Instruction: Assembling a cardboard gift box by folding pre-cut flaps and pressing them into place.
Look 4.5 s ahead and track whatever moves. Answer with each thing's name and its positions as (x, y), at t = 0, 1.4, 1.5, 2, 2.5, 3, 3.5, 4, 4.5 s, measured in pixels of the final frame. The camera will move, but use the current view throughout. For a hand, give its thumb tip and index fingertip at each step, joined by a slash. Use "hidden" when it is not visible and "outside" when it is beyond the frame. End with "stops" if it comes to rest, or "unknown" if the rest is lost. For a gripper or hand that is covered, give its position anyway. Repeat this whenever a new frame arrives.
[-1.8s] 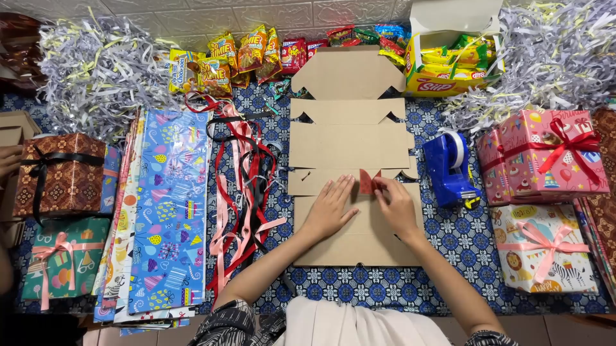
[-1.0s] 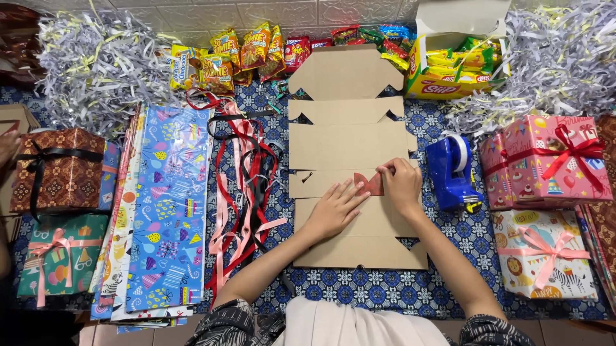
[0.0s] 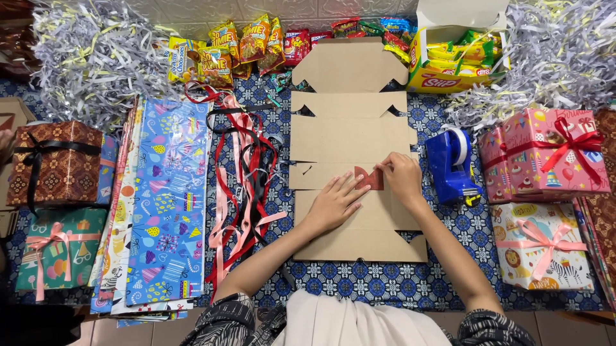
left hand: (360, 204)/(370, 188) (346, 201)/(355, 174) (350, 207)/(360, 181) (326, 198)/(325, 177) (317, 200)/(315, 181) (327, 210)/(325, 190) (334, 216)/(324, 192) (317, 204)/(321, 192) (315, 181)/(324, 167)
right hand: (378, 166)/(384, 165) (345, 220)/(348, 219) (345, 211)/(345, 205) (356, 187)/(360, 167) (356, 188)/(360, 167) (346, 199)/(336, 185) (321, 185)/(318, 172) (318, 196)/(319, 176) (314, 200)/(320, 178)

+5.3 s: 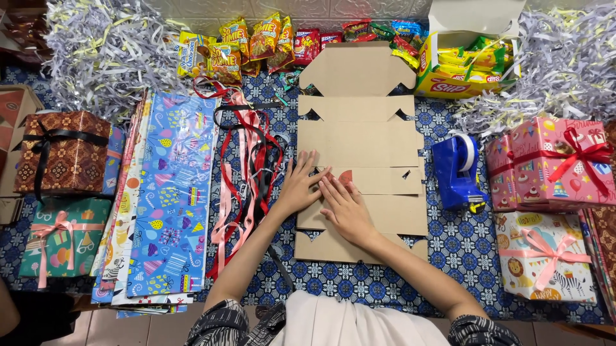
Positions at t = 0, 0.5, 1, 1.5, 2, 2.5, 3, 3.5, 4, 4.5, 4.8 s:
left hand: (323, 189)/(331, 168) (327, 188)/(328, 167) (329, 179)/(338, 167) (332, 191)/(344, 176) (339, 185)/(345, 174) (369, 168)/(369, 146) (371, 163)/(368, 145) (371, 163)/(375, 142) stops
right hand: (320, 209)/(319, 184) (348, 196)/(356, 173) (326, 205)/(319, 195) (408, 173)/(420, 160) (373, 174)/(372, 164) (383, 169)/(387, 165) (385, 134)/(393, 134) (384, 122)/(394, 125) (387, 148)/(395, 146) (384, 165)/(393, 164) (378, 124)/(386, 124)

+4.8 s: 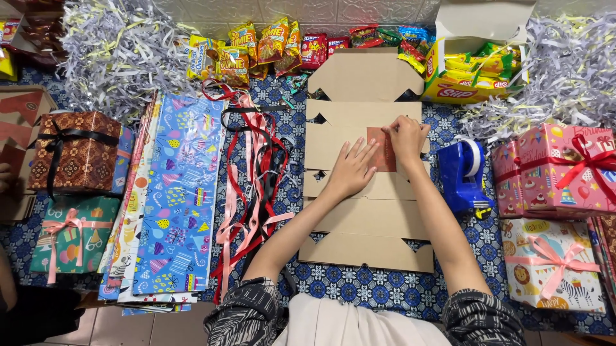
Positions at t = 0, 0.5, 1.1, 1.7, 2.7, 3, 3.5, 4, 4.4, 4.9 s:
left hand: (375, 169)/(379, 145) (374, 167)/(374, 143) (371, 168)/(370, 139) (371, 169)/(371, 143) (368, 160)/(377, 144) (370, 166)/(375, 145) (371, 167)/(375, 146) (372, 167)/(376, 145) (373, 162)/(372, 146) (355, 168)/(358, 155)
right hand: (384, 128)/(393, 128) (383, 163)/(379, 152) (376, 128)/(370, 130) (384, 179)/(375, 171) (358, 187)/(365, 166) (368, 187)/(371, 183) (366, 151)/(380, 130) (364, 176)/(387, 154) (347, 220)/(358, 195) (368, 180)/(382, 161)

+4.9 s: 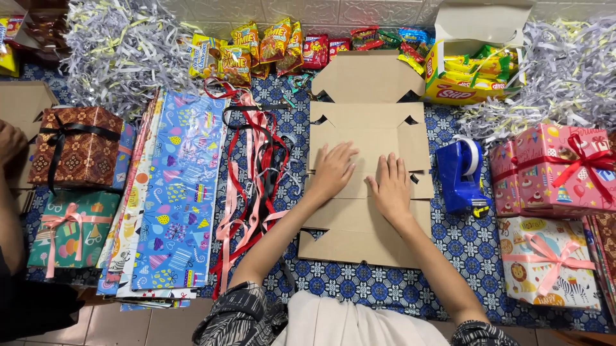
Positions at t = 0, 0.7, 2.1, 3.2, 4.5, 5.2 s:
left hand: (355, 165)/(358, 152) (359, 166)/(356, 155) (343, 190)/(338, 168) (338, 188)/(336, 170) (337, 190)/(336, 168) (336, 190)/(331, 166)
right hand: (368, 177)/(382, 159) (366, 175)/(380, 156) (339, 166)/(339, 150) (328, 158)/(328, 143) (339, 146)/(335, 134) (334, 187)/(330, 173)

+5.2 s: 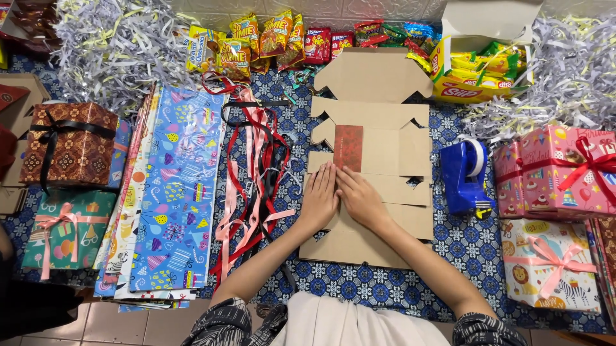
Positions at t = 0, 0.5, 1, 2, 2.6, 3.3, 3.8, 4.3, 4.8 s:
flat brown cardboard box blank: (370, 161) (370, 162) (369, 162) (369, 175) (366, 175) (371, 178) (370, 175) stops
left hand: (339, 191)/(334, 167) (340, 190)/(338, 168) (339, 191)/(339, 168) (349, 210)/(325, 176) (322, 187)/(317, 177) (333, 186)/(314, 154) (393, 154)/(389, 132) stops
right hand: (337, 190)/(334, 175) (338, 185)/(336, 166) (333, 145)/(337, 126) (343, 193)/(333, 191) (411, 130)/(418, 122) (388, 154)/(389, 144) (409, 154)/(408, 141) (406, 166)/(402, 149) (397, 139)/(400, 125)

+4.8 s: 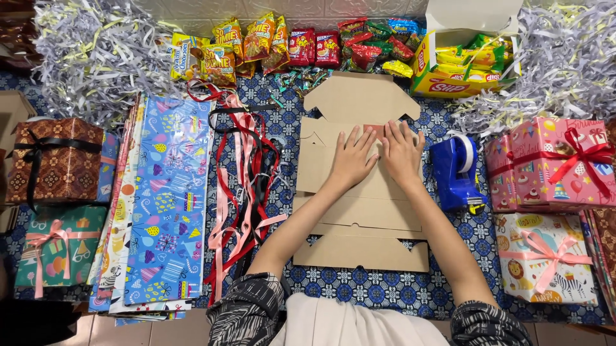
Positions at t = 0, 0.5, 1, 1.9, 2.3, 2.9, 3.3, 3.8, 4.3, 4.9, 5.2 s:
left hand: (378, 156)/(375, 132) (379, 160)/(374, 133) (369, 154)/(374, 133) (356, 148)/(358, 126) (348, 143)/(350, 124) (355, 147)/(361, 136) (318, 138)/(294, 124) (349, 154)/(339, 135) (334, 163)/(327, 144) (335, 171)/(328, 150) (338, 177)/(341, 156)
right hand: (384, 138)/(387, 124) (377, 159)/(386, 143) (372, 148)/(378, 133) (361, 134)/(366, 118) (351, 163)/(351, 145) (370, 142)/(380, 124) (371, 142)/(383, 125) (353, 153)/(352, 131) (329, 138)/(330, 121) (334, 143)/(331, 134) (350, 136)/(369, 117)

